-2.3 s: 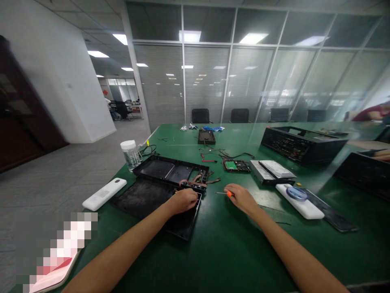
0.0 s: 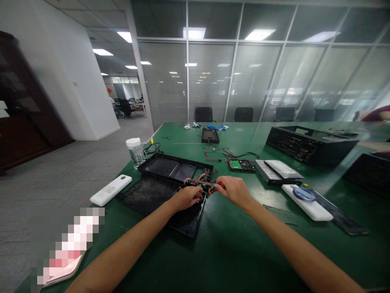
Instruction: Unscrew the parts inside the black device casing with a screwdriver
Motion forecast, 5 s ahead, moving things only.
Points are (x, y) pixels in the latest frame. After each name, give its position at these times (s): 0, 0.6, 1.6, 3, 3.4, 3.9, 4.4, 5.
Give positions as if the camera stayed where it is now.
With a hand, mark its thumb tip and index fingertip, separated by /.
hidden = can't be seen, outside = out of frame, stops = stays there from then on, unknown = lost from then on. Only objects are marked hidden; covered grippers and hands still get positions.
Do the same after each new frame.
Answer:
orange-handled screwdriver: (213, 190) (205, 179) (245, 184) (231, 191) (236, 191) (222, 199) (220, 196) (234, 186)
black casing with ribbon cables: (177, 171) (177, 171) (177, 171) (176, 205) (168, 207) (166, 201) stops
flat black casing cover: (160, 203) (160, 203) (160, 203) (191, 171) (187, 172) stops
left hand: (199, 201)/(203, 195) (199, 201)/(203, 194) (200, 207)/(204, 204) (173, 226)/(175, 231) (166, 231)/(168, 233) (183, 187)/(186, 182) (193, 189)/(197, 189) (204, 199)/(207, 200)
right hand: (215, 186)/(217, 185) (202, 177)/(210, 177) (232, 186)/(233, 190) (218, 194)/(213, 187) (243, 190)/(238, 187) (226, 199)/(224, 199) (220, 198)/(221, 201) (231, 187)/(234, 193)

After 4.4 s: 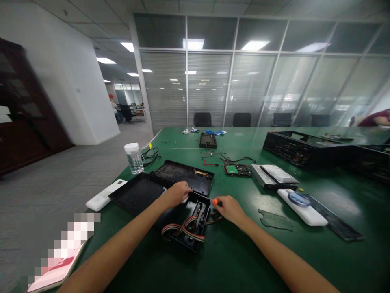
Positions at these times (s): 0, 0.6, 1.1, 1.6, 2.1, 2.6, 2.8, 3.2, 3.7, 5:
orange-handled screwdriver: (215, 201) (229, 191) (230, 188) (228, 193) (218, 197) (215, 198) (215, 198) (211, 196) (201, 191) (235, 197)
left hand: (189, 194)/(193, 194) (199, 204)/(203, 205) (200, 205)/(203, 206) (198, 205)/(201, 205) (199, 205)/(202, 206) (199, 206)/(201, 206) (198, 206)/(201, 206) (199, 206)/(201, 207) (197, 205)/(200, 208) (185, 200)/(186, 201)
right hand: (215, 202)/(216, 206) (226, 191)/(230, 198) (227, 193)/(231, 194) (235, 186)/(235, 189) (226, 191)/(226, 195) (223, 192)/(223, 196) (223, 192)/(223, 197) (214, 188)/(220, 193) (196, 185)/(203, 184) (223, 196)/(225, 203)

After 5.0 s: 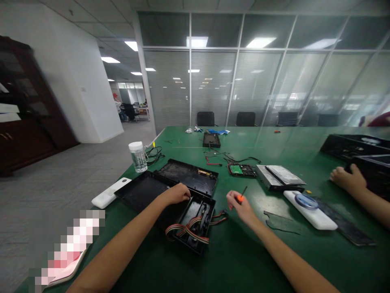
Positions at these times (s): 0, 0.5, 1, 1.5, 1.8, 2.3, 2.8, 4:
orange-handled screwdriver: (241, 198) (213, 287) (220, 257) (222, 220) (223, 205) (227, 196) (228, 195) (232, 192)
black casing with ribbon cables: (166, 204) (175, 213) (180, 215) (178, 188) (177, 176) stops
flat black casing cover: (188, 176) (187, 177) (185, 172) (172, 205) (162, 211) (159, 208) stops
left hand: (189, 200)/(190, 201) (191, 188)/(191, 183) (189, 188)/(190, 185) (172, 229)/(172, 231) (165, 238)/(165, 241) (169, 230)/(175, 227) (197, 205)/(196, 207) (201, 204)/(202, 206)
right hand: (228, 196)/(230, 203) (212, 280)/(209, 263) (226, 257)/(223, 249) unknown

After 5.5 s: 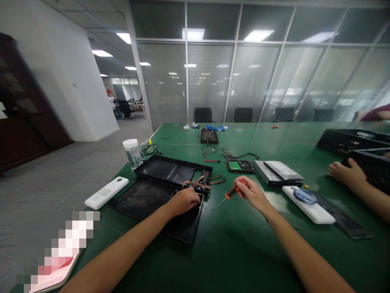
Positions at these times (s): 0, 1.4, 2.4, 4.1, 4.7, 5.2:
orange-handled screwdriver: (230, 194) (201, 180) (240, 172) hidden (228, 189) (222, 196)
black casing with ribbon cables: (174, 173) (174, 173) (174, 173) (172, 207) (162, 208) (159, 204)
flat black casing cover: (157, 208) (157, 208) (157, 208) hidden (182, 174) (182, 174)
left hand: (197, 203)/(200, 205) (197, 204)/(200, 194) (195, 208)/(205, 198) (170, 234)/(172, 236) (157, 234)/(164, 229) (185, 191)/(186, 193)
right hand: (236, 184)/(235, 185) (201, 177)/(204, 177) (249, 178)/(244, 182) unknown

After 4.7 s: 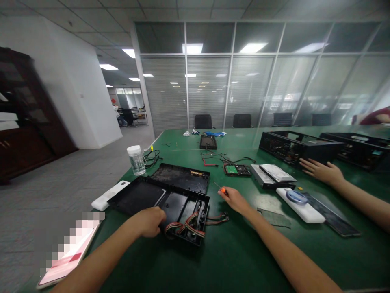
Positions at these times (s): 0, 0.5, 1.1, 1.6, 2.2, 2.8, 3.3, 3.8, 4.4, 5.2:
orange-handled screwdriver: (223, 190) (217, 196) (222, 190) (221, 187) (221, 179) (217, 192) (215, 192) (205, 187) (204, 186) (230, 171)
left hand: (158, 229)/(164, 226) (184, 192)/(185, 194) (198, 197)/(200, 199) (198, 200)/(200, 202) (197, 201)/(200, 201) (198, 201)/(201, 202) (198, 201)/(202, 202) (198, 201)/(201, 202) (198, 201)/(201, 202) (182, 194)/(185, 197)
right hand: (220, 192)/(221, 195) (213, 199)/(212, 198) (218, 192)/(217, 196) (219, 191)/(219, 189) (226, 188)/(225, 183) (224, 184)/(223, 189) (219, 185)/(220, 189) (204, 176)/(213, 181) (203, 176)/(211, 181) (234, 182)/(231, 179)

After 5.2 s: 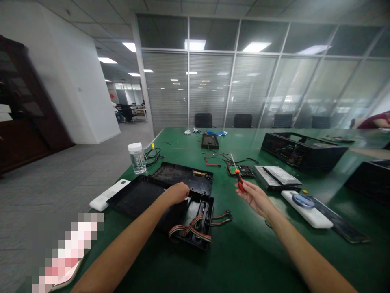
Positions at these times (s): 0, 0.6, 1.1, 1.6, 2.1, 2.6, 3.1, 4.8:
orange-handled screwdriver: (238, 173) (216, 282) (234, 288) (231, 229) (230, 200) (231, 198) (231, 198) (227, 176)
black casing with ribbon cables: (162, 206) (168, 210) (185, 226) (178, 175) stops
flat black casing cover: (183, 177) (184, 178) (181, 177) (178, 198) (164, 212) (162, 210) stops
left hand: (186, 196)/(189, 199) (179, 184)/(180, 180) (184, 189)/(186, 187) (180, 220)/(179, 218) (164, 237)/(167, 236) (206, 208)/(207, 206) (205, 205)/(205, 207) (204, 204)/(202, 207)
right hand: (243, 185)/(238, 182) (216, 273)/(204, 248) (231, 278)/(232, 269) (209, 200)/(204, 198) (233, 199)/(228, 191) (231, 196)/(227, 195) (228, 196)/(225, 196) (237, 184)/(237, 181)

